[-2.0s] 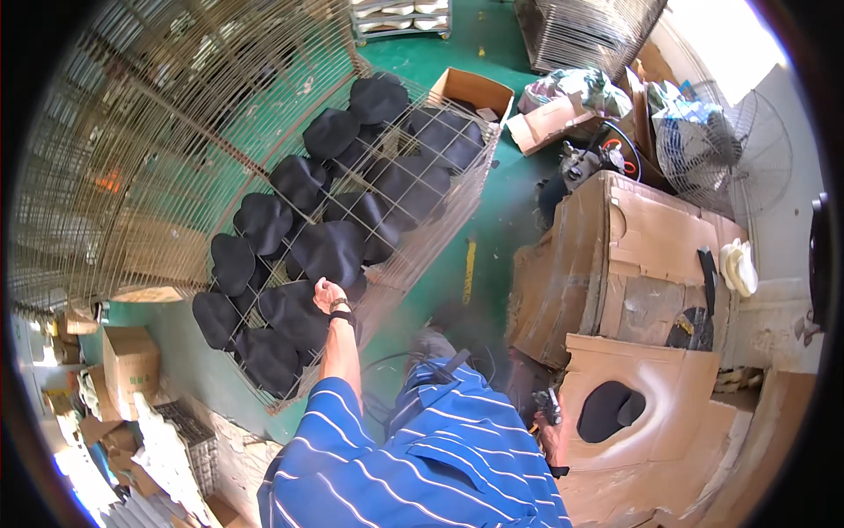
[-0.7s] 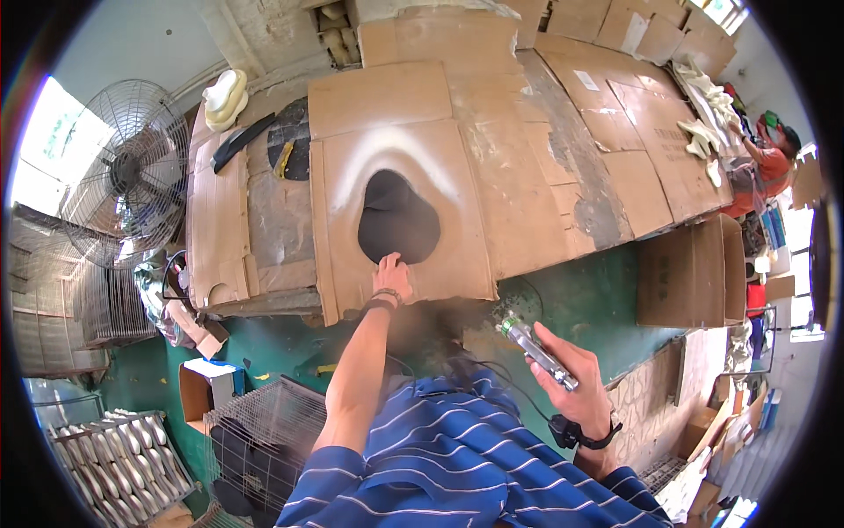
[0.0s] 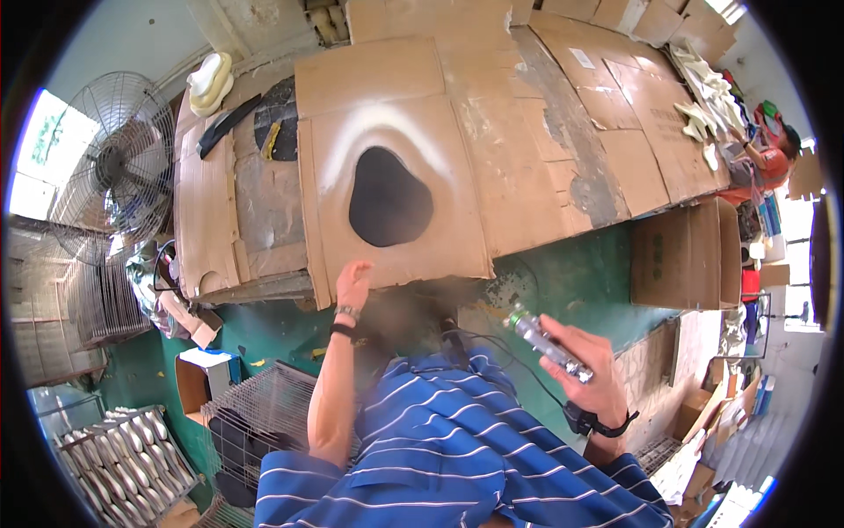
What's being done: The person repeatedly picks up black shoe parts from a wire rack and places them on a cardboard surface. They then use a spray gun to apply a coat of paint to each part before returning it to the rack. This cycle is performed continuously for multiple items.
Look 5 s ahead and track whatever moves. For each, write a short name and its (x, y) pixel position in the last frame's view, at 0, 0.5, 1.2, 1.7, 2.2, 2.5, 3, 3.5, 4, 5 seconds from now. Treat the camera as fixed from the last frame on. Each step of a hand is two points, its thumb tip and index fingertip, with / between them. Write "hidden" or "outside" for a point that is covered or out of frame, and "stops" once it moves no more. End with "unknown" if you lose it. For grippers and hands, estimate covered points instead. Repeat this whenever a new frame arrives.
metal spray gun: (546, 345) (538, 296) (545, 320) (564, 333) (561, 313) (473, 280) (413, 229) (419, 230) (439, 294) (412, 301)
black fabric piece: (389, 199) (389, 199) (389, 199) (389, 199) (395, 195) (394, 194) (390, 161) (276, 237) (239, 452) (311, 486)
left hand: (363, 281)/(369, 269) (336, 370)/(341, 367) (347, 344)/(350, 335) (352, 262)/(351, 256) (361, 228)/(356, 225) (361, 208)/(359, 208) (357, 169)/(359, 162) (262, 277)/(254, 259) (262, 461)/(254, 456) (334, 482)/(333, 485)
right hand: (544, 363)/(546, 315) (534, 316)/(538, 271) (541, 336)/(543, 296) (564, 348)/(566, 308) (557, 329)/(559, 291) (479, 296)/(469, 259) (425, 246)/(424, 218) (427, 249)/(420, 211) (452, 302)/(427, 283) (423, 312)/(399, 289)

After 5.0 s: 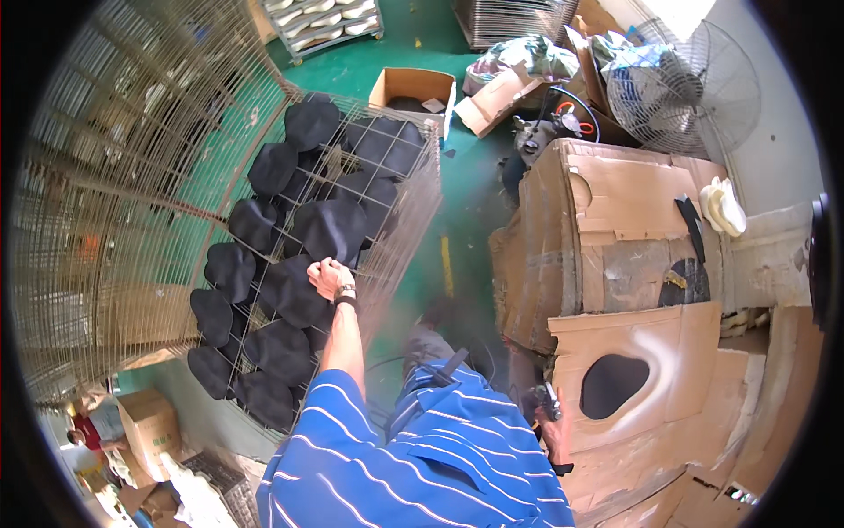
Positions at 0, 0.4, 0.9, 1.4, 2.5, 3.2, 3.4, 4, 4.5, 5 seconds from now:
metal spray gun: (546, 403) (575, 437) (575, 518) (580, 513) outside (556, 520) (564, 485) (586, 394) (579, 402) (545, 418)
black fabric piece: (613, 384) (613, 384) (613, 384) (613, 384) (613, 384) (609, 376) (613, 376) (660, 392) (638, 338) (433, 174)
left hand: (334, 262)/(330, 259) (364, 245)/(357, 233) (477, 289)/(479, 282) (467, 291)/(467, 297) (577, 340)/(577, 333) (595, 345)/(597, 338) (606, 347)/(605, 347) (662, 364)/(666, 363) (603, 311)/(621, 306) (398, 177)/(402, 163)
right hand: (538, 413)/(555, 392) (566, 446)/(593, 430) (565, 519)/(587, 516) (570, 513)/(592, 512) outside/(566, 526) (547, 520)/(569, 517) (554, 487)/(578, 480) (577, 406)/(585, 396) (568, 412)/(593, 402) (536, 432)/(560, 410)

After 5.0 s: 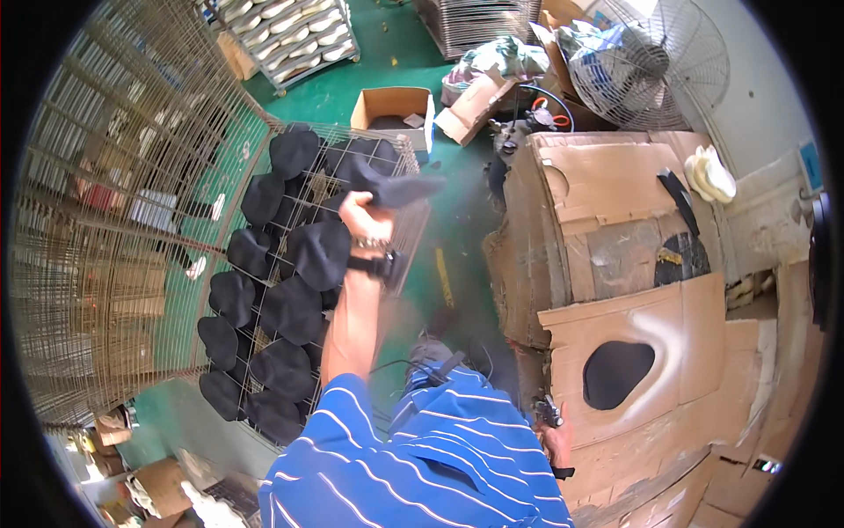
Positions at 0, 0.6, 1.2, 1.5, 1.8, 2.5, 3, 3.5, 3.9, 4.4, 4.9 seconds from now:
metal spray gun: (549, 412) (540, 403) (537, 402) (538, 406) (537, 404) (541, 417) (546, 405) (536, 385) (534, 392) (534, 400) (566, 429)
black fabric piece: (320, 253) (320, 253) (320, 253) (320, 253) (320, 253) (320, 253) (319, 245) (314, 252) (316, 253) (303, 256) hidden
black fabric piece: (393, 186) (350, 198) (340, 186) (343, 153) (342, 197) (342, 197) (342, 197) (342, 197) (342, 197) (342, 197) hidden
left hand: (365, 193)/(368, 180) (350, 224)/(351, 224) (340, 198)/(340, 201) (329, 165)/(318, 162) (339, 226)/(322, 226) (348, 232)/(340, 221) (328, 247)/(316, 242) (314, 255)/(301, 243) (314, 248)/(310, 236) (339, 235)/(332, 223) (437, 260)/(441, 251)
right hand: (541, 427)/(564, 402) (532, 417)/(546, 394) (528, 419)/(548, 395) (526, 419)/(547, 396) (525, 416)/(548, 392) (531, 430)/(557, 404) (534, 418)/(557, 395) (527, 397)/(546, 372) (524, 405)/(544, 381) (523, 410)/(544, 389) (556, 430)/(578, 419)

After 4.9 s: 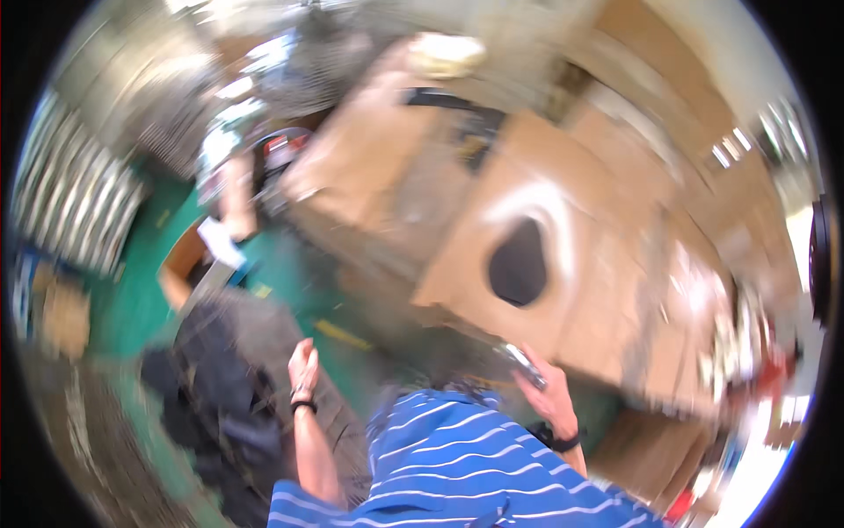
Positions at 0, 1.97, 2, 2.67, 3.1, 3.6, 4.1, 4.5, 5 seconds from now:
metal spray gun: (524, 366) (610, 398) (609, 401) (628, 397) (625, 396) (606, 379) (583, 375) (556, 385) (460, 380)
black fabric piece: (518, 264) (518, 264) (518, 264) (519, 267) (520, 266) (543, 230) (523, 231) (313, 357) (151, 336)
left hand: (310, 356)/(307, 346) (381, 356)/(380, 351) (386, 352)/(386, 347) (474, 281)/(470, 272) (477, 274)/(475, 268) (522, 207)/(522, 204) (476, 243)/(479, 244) (276, 372)/(275, 362) (158, 367)/(154, 360)
right hand: (517, 376)/(525, 349) (604, 405)/(617, 380) (605, 406)/(618, 381) (622, 404)/(634, 381) (619, 404)/(629, 383) (600, 390)/(613, 365) (579, 383)/(581, 362) (553, 401)/(549, 374) (458, 394)/(459, 375)

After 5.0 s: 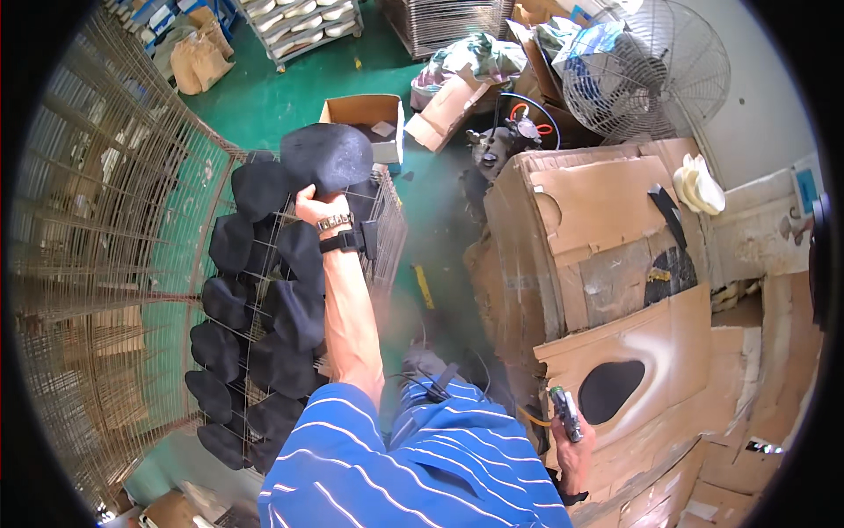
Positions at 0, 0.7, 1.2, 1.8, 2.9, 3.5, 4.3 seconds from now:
metal spray gun: (564, 413) (542, 383) (538, 384) (524, 362) (530, 362) (558, 394) (614, 477)
black fabric piece: (327, 157) (331, 186) (341, 189) (341, 189) (341, 189) (341, 189) hidden
wire grid shelf: hidden hidden hidden (77, 317) (99, 337) (454, 303) (454, 303)
left hand: (308, 187)/(305, 176) (351, 214)/(321, 213) (348, 207)/(332, 210) (164, 239)/(144, 236) (145, 331)/(137, 336) (427, 331)/(419, 319) (440, 326)/(441, 327)
right hand: (557, 422)/(564, 409) (535, 393)/(540, 381) (531, 394)/(539, 373) (522, 372)/(515, 348) (530, 374)/(526, 349) (556, 403)/(560, 383) (605, 479)/(624, 471)

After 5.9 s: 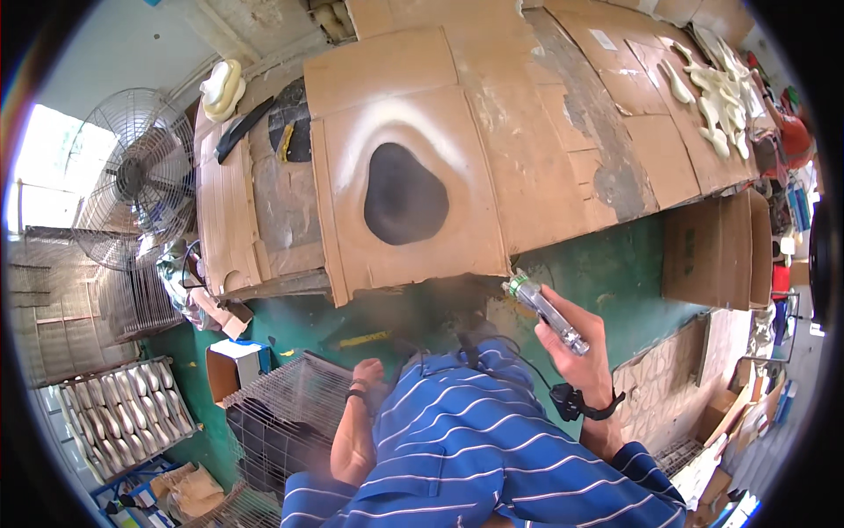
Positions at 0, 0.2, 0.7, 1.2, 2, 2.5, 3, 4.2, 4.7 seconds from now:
metal spray gun: (545, 312) (563, 315) (577, 321) (556, 304) (518, 305) (464, 338) (337, 414) (310, 434) (341, 402)
black fabric piece: (404, 197) (404, 197) (407, 195) (408, 193) (312, 177) (221, 441) (212, 488) (248, 487) (231, 487)
left hand: (378, 360)/(381, 359) (376, 344)/(376, 342) (381, 236)/(372, 230) (384, 219)/(368, 214) (309, 193)/(307, 177) (262, 422)/(254, 414) (227, 490)/(226, 486) (270, 478)/(274, 477) (265, 407)/(262, 402)
right hand: (541, 337)/(544, 295) (554, 338)/(558, 299) (572, 336)/(578, 299) (552, 321)/(558, 282) (516, 319)/(512, 282) (472, 348)/(447, 326) (340, 425)/(326, 400) (317, 446)/(308, 427) (352, 417)/(332, 392)

